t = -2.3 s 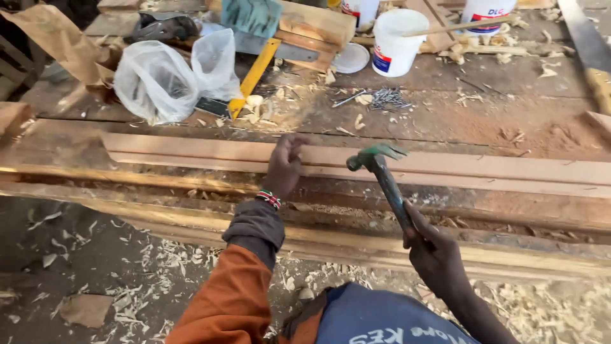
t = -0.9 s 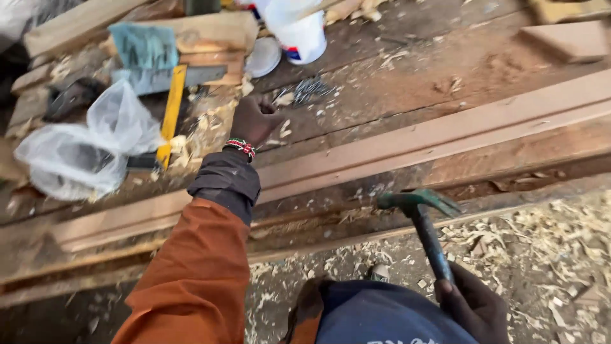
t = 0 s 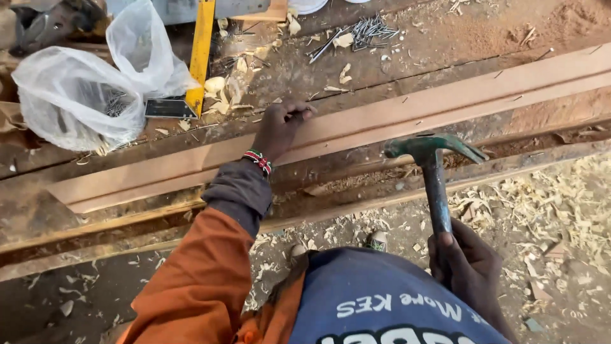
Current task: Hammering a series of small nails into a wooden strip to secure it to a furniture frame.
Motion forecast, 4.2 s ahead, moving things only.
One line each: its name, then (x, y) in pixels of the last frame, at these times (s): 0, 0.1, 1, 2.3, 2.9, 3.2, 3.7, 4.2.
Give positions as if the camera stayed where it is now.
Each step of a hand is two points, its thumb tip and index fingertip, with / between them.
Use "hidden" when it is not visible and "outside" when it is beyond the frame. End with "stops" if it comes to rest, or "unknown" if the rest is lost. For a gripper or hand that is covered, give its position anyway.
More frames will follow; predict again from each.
green-headed claw hammer: (435, 191) (422, 194) (352, 125) (417, 197) (437, 199) (446, 196) (455, 193) (412, 176)
small steel nail: (299, 115) (299, 118) (301, 119) hidden hidden hidden hidden (375, 103)
left hand: (308, 111)/(315, 112) (309, 116)/(316, 117) (317, 122)/(316, 116) (343, 58)/(345, 61) (381, 50)/(373, 51) (374, 51)/(370, 45) (297, 66)/(302, 72) (215, 136)/(218, 130)
right hand: (444, 235)/(434, 218) (432, 241)/(422, 227) (380, 168)/(376, 140) (430, 241)/(430, 220) (451, 246)/(446, 226) (461, 243)/(456, 224) (464, 241)/(463, 223) (427, 222)/(424, 204)

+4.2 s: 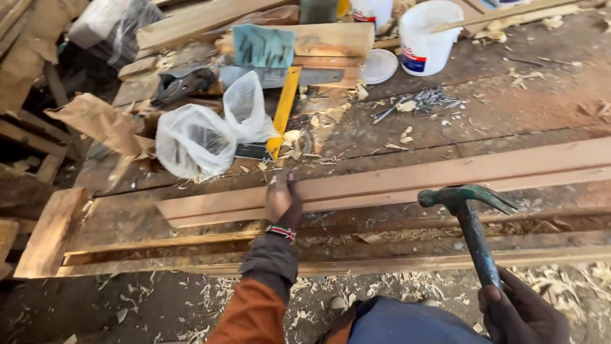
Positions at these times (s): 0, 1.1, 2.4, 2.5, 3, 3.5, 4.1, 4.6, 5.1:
green-headed claw hammer: (475, 237) (491, 198) (476, 203) (412, 216) (485, 255) (486, 267) (539, 270) (446, 215) (411, 182)
small steel nail: hidden hidden hidden hidden hidden hidden (359, 137) (351, 171) (360, 172)
left hand: (289, 178)/(291, 174) (366, 188)/(371, 191) (345, 174)/(354, 162) (346, 172)/(354, 161) (379, 148)/(378, 145) (417, 118)/(415, 120) (371, 141)/(369, 130) (356, 170)/(364, 176) (367, 174)/(367, 173)
right hand: (491, 287)/(488, 268) (489, 272)/(495, 217) (490, 260)/(473, 246) (432, 264)/(433, 235) (502, 316)/(505, 285) (507, 328)/(506, 297) (551, 334)/(562, 306) (469, 271)/(469, 233) (438, 225)/(433, 197)

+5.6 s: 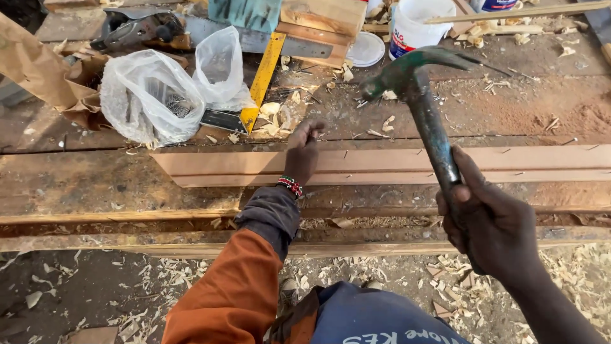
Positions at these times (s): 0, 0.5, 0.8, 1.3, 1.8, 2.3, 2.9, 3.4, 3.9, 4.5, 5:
green-headed claw hammer: (432, 132) (432, 211) (446, 239) (448, 252) (454, 245) (472, 244) (430, 239) (392, 235) (306, 194) (289, 184) (299, 197)
small steel nail: hidden hidden hidden hidden hidden hidden hidden (235, 163) (244, 174) stops
left hand: (313, 134)/(326, 124) (326, 135)/(332, 137) (360, 108)/(361, 112) (399, 95)/(392, 94) (406, 80)/(402, 84) (321, 98)/(322, 100) (276, 136)/(279, 137) (241, 156)/(250, 156) (253, 172)/(254, 168) (237, 165)/(244, 161) (209, 148)/(200, 148)
right hand: (460, 194)/(457, 154) (439, 262)/(443, 242) (453, 287)/(451, 269) (461, 299)/(454, 278) (465, 293)/(453, 276) (477, 292)/(479, 277) (440, 292)/(442, 271) (398, 283)/(402, 262) (317, 249)/(325, 213) (308, 242)/(309, 205) (300, 247)/(311, 223)

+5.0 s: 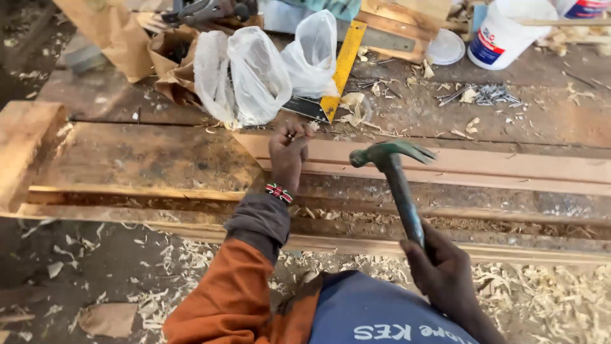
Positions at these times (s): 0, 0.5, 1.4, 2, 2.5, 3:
green-headed claw hammer: (401, 194) (391, 207) (432, 200) (411, 164) (416, 140) (420, 175)
small steel nail: hidden (376, 234) (332, 134) (336, 141) (344, 141) hidden
left hand: (308, 135)/(302, 135) (379, 219)/(388, 207) (346, 134)/(348, 128) (344, 140)/(347, 138) (326, 132)/(339, 118) (313, 120)/(315, 110)
right hand: (405, 245)/(409, 221) (383, 247)/(390, 242) (428, 248)/(424, 241) (430, 204)/(427, 173) (442, 175)/(432, 157) (426, 221)/(431, 195)

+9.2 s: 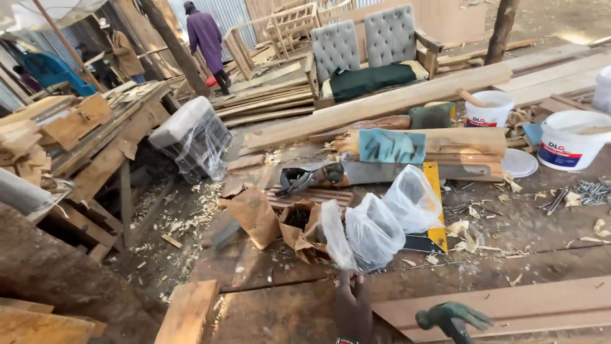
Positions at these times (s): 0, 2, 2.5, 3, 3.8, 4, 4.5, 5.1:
green-headed claw hammer: hidden hidden hidden outside outside outside outside (468, 334)

